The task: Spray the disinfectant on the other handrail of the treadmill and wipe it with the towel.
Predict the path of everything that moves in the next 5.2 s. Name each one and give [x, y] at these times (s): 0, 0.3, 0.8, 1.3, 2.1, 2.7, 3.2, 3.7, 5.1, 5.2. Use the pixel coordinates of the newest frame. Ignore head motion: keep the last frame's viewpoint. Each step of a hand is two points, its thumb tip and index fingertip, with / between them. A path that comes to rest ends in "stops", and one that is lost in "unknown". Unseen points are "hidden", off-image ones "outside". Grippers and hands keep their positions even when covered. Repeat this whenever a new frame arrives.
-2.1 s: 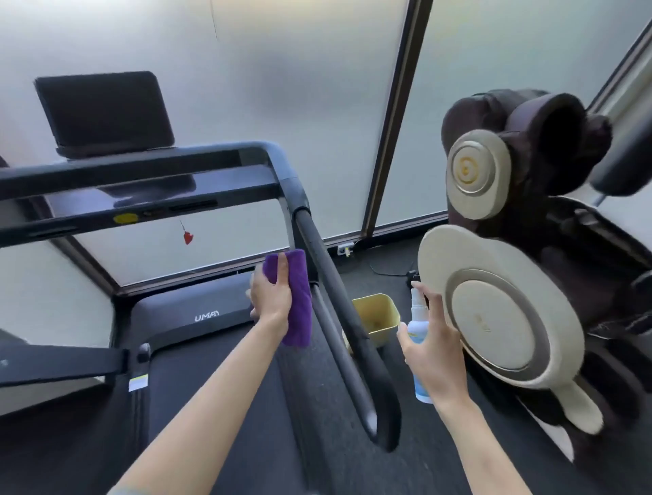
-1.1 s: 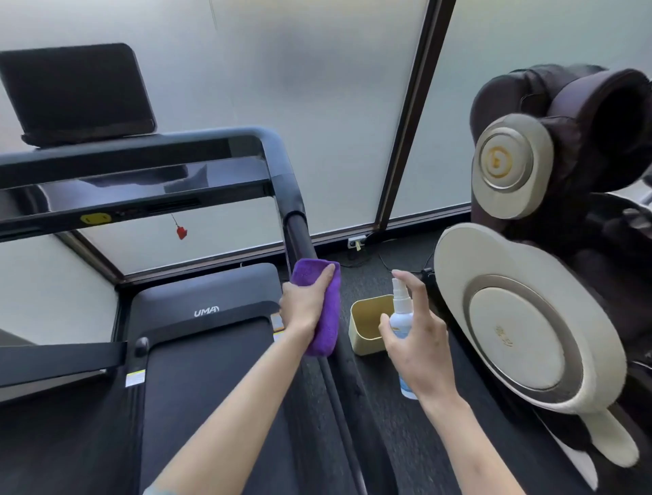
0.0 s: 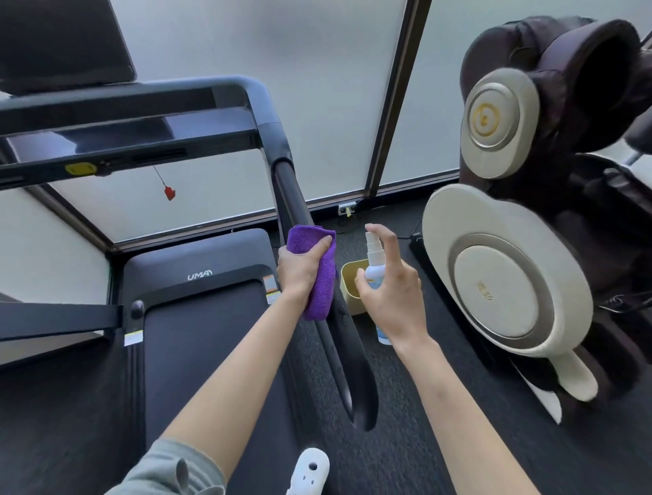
purple towel: [317, 269] [334, 316] [338, 318] [328, 420] [349, 433] [361, 470] [386, 471] [394, 444] [398, 408] [398, 413]
disinfectant spray bottle: [379, 285] [410, 325] [438, 397] [442, 482] [435, 459] [454, 434] [463, 425] [466, 407] [416, 322] [403, 321]
left hand: [331, 236]/[308, 245] [352, 280]/[325, 286] [357, 279]/[312, 281] [335, 375]/[320, 372] [341, 391]/[344, 390] [330, 464]/[335, 440] [364, 468]/[343, 442] [403, 416]/[360, 412] [384, 395]/[372, 415] [384, 408]/[368, 422]
right hand: [363, 270]/[367, 226] [391, 306]/[400, 261] [415, 372]/[431, 330] [411, 459]/[430, 420] [404, 441]/[413, 411] [429, 429]/[431, 415] [439, 418]/[447, 403] [442, 404]/[450, 384] [404, 335]/[398, 322] [393, 334]/[384, 321]

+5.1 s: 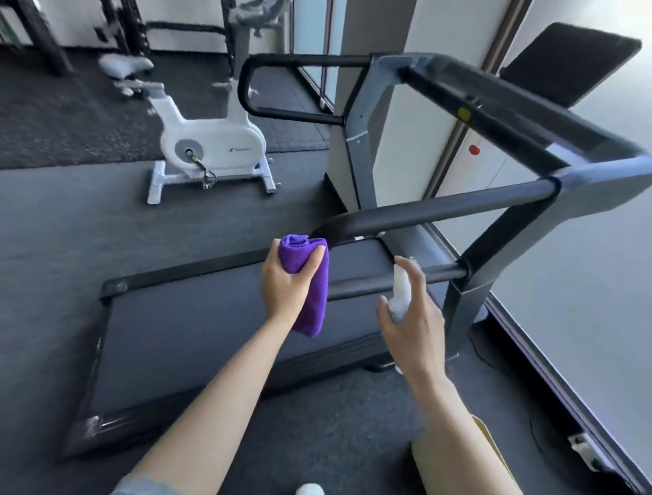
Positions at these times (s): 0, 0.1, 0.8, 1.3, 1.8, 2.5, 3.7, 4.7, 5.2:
purple towel: [308, 281] [303, 296] [313, 335] [358, 330] [371, 322] [328, 305] [366, 291] [435, 279] [417, 285]
disinfectant spray bottle: [400, 308] [399, 302] [400, 288] [451, 276] [490, 278] [461, 285] [462, 277] [551, 290] [555, 294]
left hand: [320, 248]/[304, 251] [308, 263]/[297, 263] [287, 304]/[282, 311] [332, 298]/[323, 308] [346, 292]/[336, 305] [299, 288]/[282, 312] [350, 269]/[330, 291] [422, 257]/[405, 288] [404, 262]/[385, 285]
right hand: [382, 300]/[394, 260] [382, 297]/[392, 257] [386, 287]/[385, 260] [437, 277]/[439, 250] [479, 278]/[483, 252] [447, 287]/[446, 257] [446, 278]/[448, 248] [524, 295]/[542, 261] [527, 297]/[545, 265]

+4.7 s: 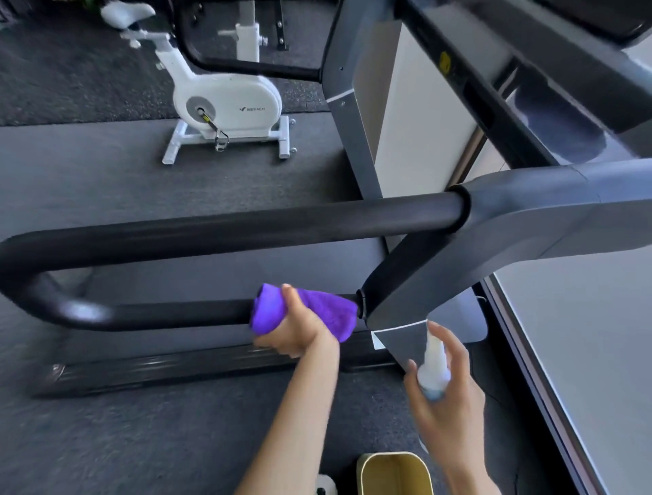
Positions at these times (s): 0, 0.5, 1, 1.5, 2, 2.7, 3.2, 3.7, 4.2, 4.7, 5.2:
purple towel: [308, 311] [276, 317] [256, 376] [289, 310] [303, 305] [265, 302] [222, 309] [183, 311] [277, 301] [223, 307] [261, 302]
disinfectant spray bottle: [433, 380] [431, 390] [405, 387] [429, 414] [420, 407] [382, 393] [356, 369] [335, 342] [338, 367] [360, 377] [385, 392]
left hand: [286, 282]/[265, 317] [253, 287]/[232, 311] [247, 329]/[236, 333] [340, 305]/[315, 261] [345, 314]/[341, 267] [319, 309]/[305, 279] [269, 305]/[254, 279] [232, 316]/[220, 283] [328, 301]/[306, 280] [262, 334]/[255, 291] [309, 329]/[295, 288]
right hand: [404, 370]/[425, 330] [400, 377]/[422, 340] [378, 373]/[393, 336] [397, 397]/[420, 360] [391, 391]/[413, 353] [356, 380]/[372, 341] [336, 356]/[346, 316] [320, 332]/[330, 291] [322, 352]/[327, 311] [338, 359]/[349, 318] [356, 369]/[377, 334]

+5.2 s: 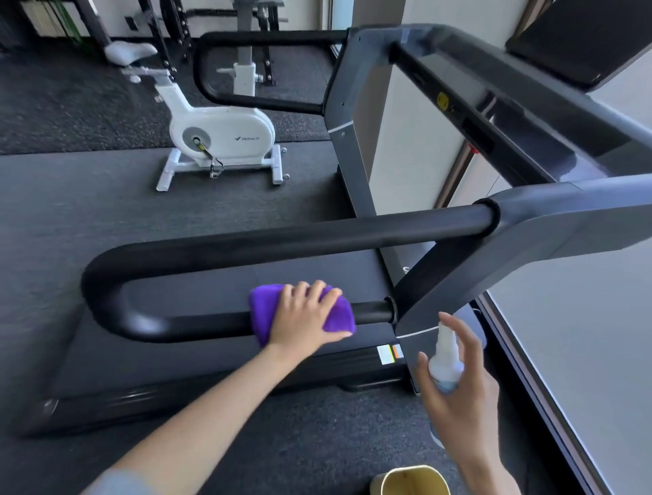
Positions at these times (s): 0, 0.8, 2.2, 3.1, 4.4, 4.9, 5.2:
purple towel: [301, 311] [191, 324] [86, 282] [307, 241] [185, 259] [104, 289] [125, 315]
disinfectant spray bottle: [445, 374] [391, 356] [324, 350] [453, 328] [434, 341] [337, 349] [337, 361]
left hand: [348, 334]/[330, 297] [239, 347]/[229, 300] [84, 229]/[109, 228] [386, 251]/[355, 197] [258, 275]/[243, 214] [151, 285]/[69, 243] [151, 292]/[75, 287]
right hand: [412, 359]/[435, 323] [366, 347]/[377, 302] [303, 343]/[296, 303] [419, 309]/[452, 268] [399, 321]/[425, 277] [311, 328]/[315, 289] [314, 342]/[315, 301]

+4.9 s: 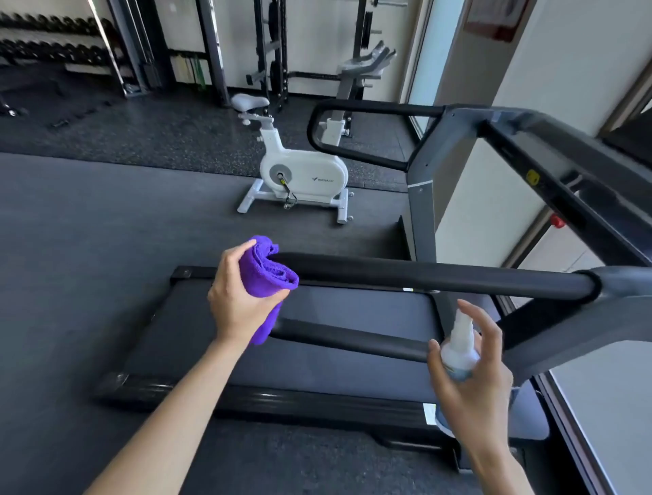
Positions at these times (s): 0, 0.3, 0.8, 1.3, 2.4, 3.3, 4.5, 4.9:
purple towel: [265, 282] [261, 306] [319, 352] [321, 343] [584, 261] [576, 275] [578, 282] [646, 277]
disinfectant spray bottle: [457, 365] [458, 376] [453, 390] [498, 403] outside outside outside outside
left hand: [294, 286]/[254, 244] [282, 293]/[234, 277] [304, 316]/[289, 329] [304, 312]/[300, 326] outside/[595, 216] outside/[608, 249] outside/[602, 264] outside
right hand: [426, 347]/[453, 312] [427, 360]/[452, 322] [426, 373]/[447, 334] [466, 382]/[499, 347] outside outside outside outside

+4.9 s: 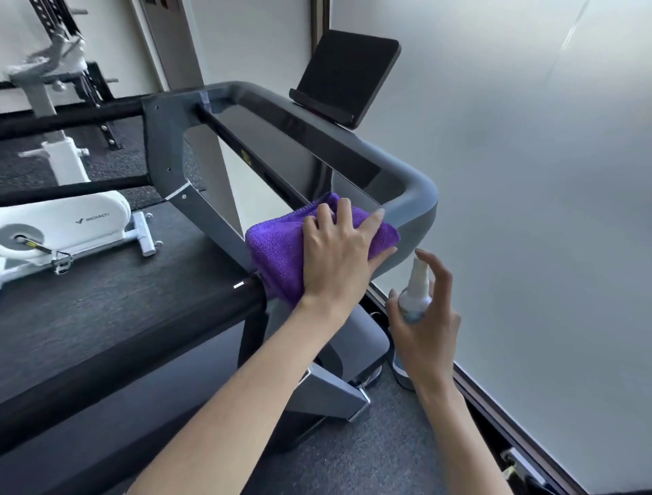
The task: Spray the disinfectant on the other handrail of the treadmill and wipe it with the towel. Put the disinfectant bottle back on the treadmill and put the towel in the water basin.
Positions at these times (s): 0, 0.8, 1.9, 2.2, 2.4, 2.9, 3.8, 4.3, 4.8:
purple towel: [311, 247] [267, 282] [121, 374] [102, 386] [234, 299] [287, 269] [291, 271] [275, 275] [449, 494]
disinfectant spray bottle: [413, 310] [419, 316] [337, 313] [339, 309] [349, 303] [397, 181] [359, 168] stops
left hand: [389, 247]/[369, 212] [323, 288]/[306, 236] [216, 354]/[165, 312] [209, 344]/[160, 303] [312, 265]/[265, 223] [356, 245]/[301, 221] [354, 241]/[311, 216] [301, 204]/[277, 194] outside/[462, 426]
right hand: [393, 294]/[414, 256] [400, 304]/[429, 266] [307, 314]/[318, 270] [308, 309]/[321, 265] [308, 301]/[336, 255] [373, 166]/[423, 110] [341, 174]/[380, 130] [299, 288]/[309, 216] outside/[505, 439]

